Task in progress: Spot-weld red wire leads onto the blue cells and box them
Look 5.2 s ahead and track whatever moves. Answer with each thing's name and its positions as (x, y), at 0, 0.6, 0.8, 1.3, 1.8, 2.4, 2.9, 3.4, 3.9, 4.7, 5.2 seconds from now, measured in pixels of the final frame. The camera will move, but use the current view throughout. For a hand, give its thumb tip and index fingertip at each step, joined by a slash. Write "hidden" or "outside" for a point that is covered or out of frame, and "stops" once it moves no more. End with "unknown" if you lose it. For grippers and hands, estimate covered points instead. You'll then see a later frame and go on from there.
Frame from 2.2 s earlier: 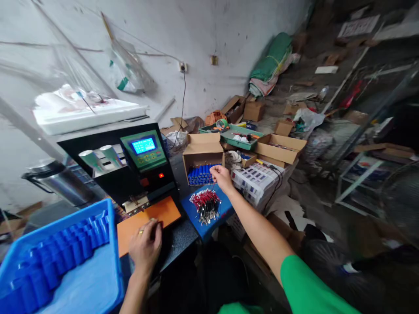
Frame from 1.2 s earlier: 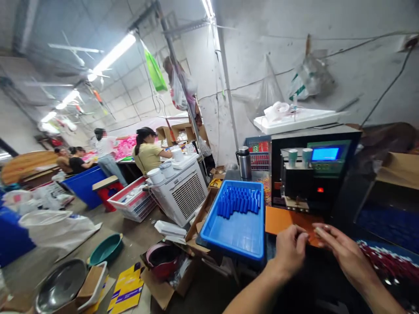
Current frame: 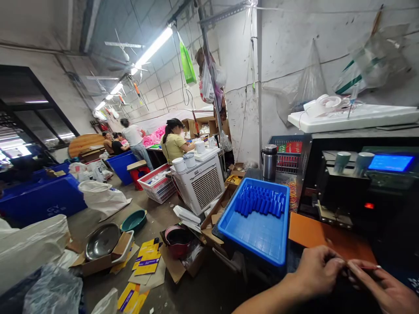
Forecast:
blue cylindrical battery cell: hidden hidden hidden hidden (272, 195) (328, 213) (329, 213) (330, 212) (329, 212) (330, 212) (333, 215)
thin red wire lead: (346, 264) (353, 253) (374, 248) (380, 257) (379, 261) (364, 227) (340, 210) (336, 208) (336, 208) (339, 210) (346, 220)
left hand: (341, 262)/(346, 264) (341, 250)/(341, 250) (332, 236)/(329, 234) (273, 202)/(272, 190) (278, 200)/(274, 194) (341, 220)/(336, 218) (340, 218)/(335, 212) (341, 218)/(336, 212) (341, 219)/(336, 212) (341, 219)/(336, 213) (344, 222)/(337, 215)
right hand: (348, 267)/(348, 266) (361, 248)/(358, 255) (383, 248)/(378, 253) (389, 256)/(382, 261) (389, 258)/(382, 264) (376, 228)/(370, 231) (344, 210)/(342, 213) (335, 208)/(334, 210) (334, 208)/(334, 210) (340, 211)/(339, 213) (351, 220)/(352, 228)

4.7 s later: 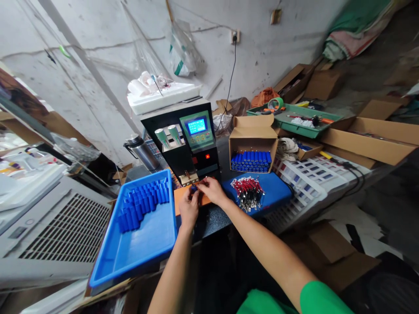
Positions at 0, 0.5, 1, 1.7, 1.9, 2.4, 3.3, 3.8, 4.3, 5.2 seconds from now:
blue cylindrical battery cell: (193, 189) (194, 191) (198, 192) (200, 188) (201, 186) (193, 192) stops
thin red wire lead: (196, 184) (201, 189) (202, 187) (200, 196) (202, 191) (204, 185) (200, 184) (196, 184) stops
left hand: (198, 190)/(197, 186) (199, 192)/(198, 188) (201, 205)/(200, 206) (200, 197)/(200, 199) (200, 192)/(197, 189) stops
right hand: (197, 184)/(198, 186) (202, 187)/(205, 192) (203, 185)/(206, 189) (199, 195)/(203, 196) (202, 187)/(206, 191) (205, 182)/(209, 187) (201, 181)/(203, 185) (194, 183)/(198, 187) stops

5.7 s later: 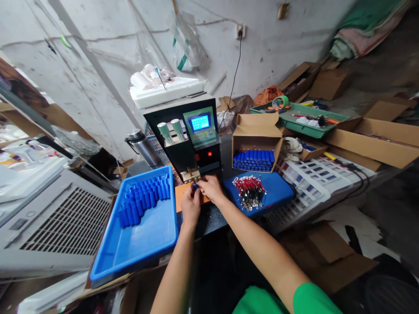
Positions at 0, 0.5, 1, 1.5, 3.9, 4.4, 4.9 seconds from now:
thin red wire lead: (198, 181) (197, 180) (198, 182) (202, 193) hidden hidden hidden
left hand: (199, 188)/(199, 184) (199, 188)/(199, 185) (199, 189)/(200, 185) (200, 194)/(198, 191) (207, 195)/(207, 193) (214, 213)/(212, 211) (202, 200)/(203, 195)
right hand: (196, 180)/(199, 183) (196, 181)/(199, 183) (197, 181)/(200, 184) (197, 194)/(198, 194) unknown

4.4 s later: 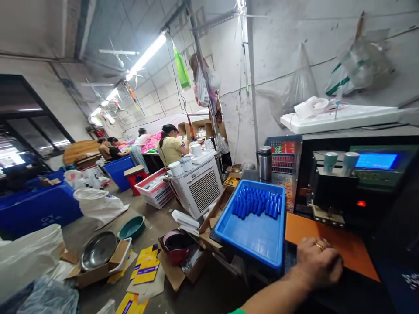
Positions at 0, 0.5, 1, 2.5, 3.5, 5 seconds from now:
blue cylindrical battery cell: hidden hidden hidden (306, 211) (325, 213) (325, 213)
thin red wire lead: hidden outside (362, 234) (371, 244) (333, 209) (334, 208)
left hand: (344, 264)/(340, 258) (341, 235)/(341, 231) (358, 239)/(352, 240) (316, 217)/(308, 210) (339, 219)/(335, 211) (338, 219)/(332, 210)

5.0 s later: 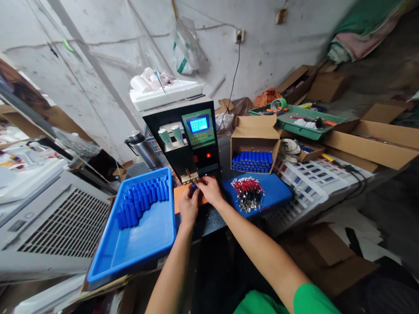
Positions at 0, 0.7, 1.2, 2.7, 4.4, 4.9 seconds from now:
thin red wire lead: (196, 181) (201, 187) (200, 194) (204, 184) hidden (197, 186)
left hand: (199, 189)/(197, 183) (196, 196)/(194, 191) (200, 203)/(202, 203) (199, 191)/(198, 190) stops
right hand: (196, 182)/(197, 184) (202, 186)/(205, 192) (199, 191)/(202, 194) (205, 182)/(207, 185) unknown

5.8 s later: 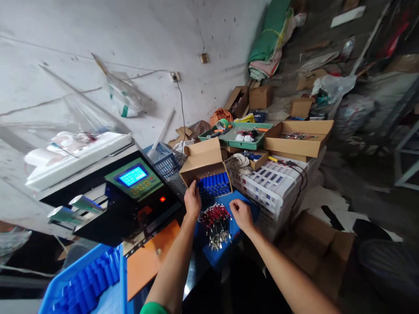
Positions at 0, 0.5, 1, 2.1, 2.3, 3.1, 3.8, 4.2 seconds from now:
thin red wire lead: hidden hidden hidden (211, 203) (205, 209) (168, 248) (160, 272) (170, 286)
left hand: (198, 187)/(196, 180) (201, 201)/(195, 189) (194, 281)/(194, 268) (193, 279)/(195, 269) (189, 280)/(191, 268) (170, 253)/(174, 245) (162, 270)/(166, 273) (127, 313)/(130, 304)
right hand: (231, 203)/(229, 205) (232, 203)/(230, 205) (224, 205)/(226, 208) (207, 197)/(214, 198) (201, 201)/(207, 201) (159, 239)/(168, 237) (158, 272)/(161, 271) (167, 284)/(173, 281)

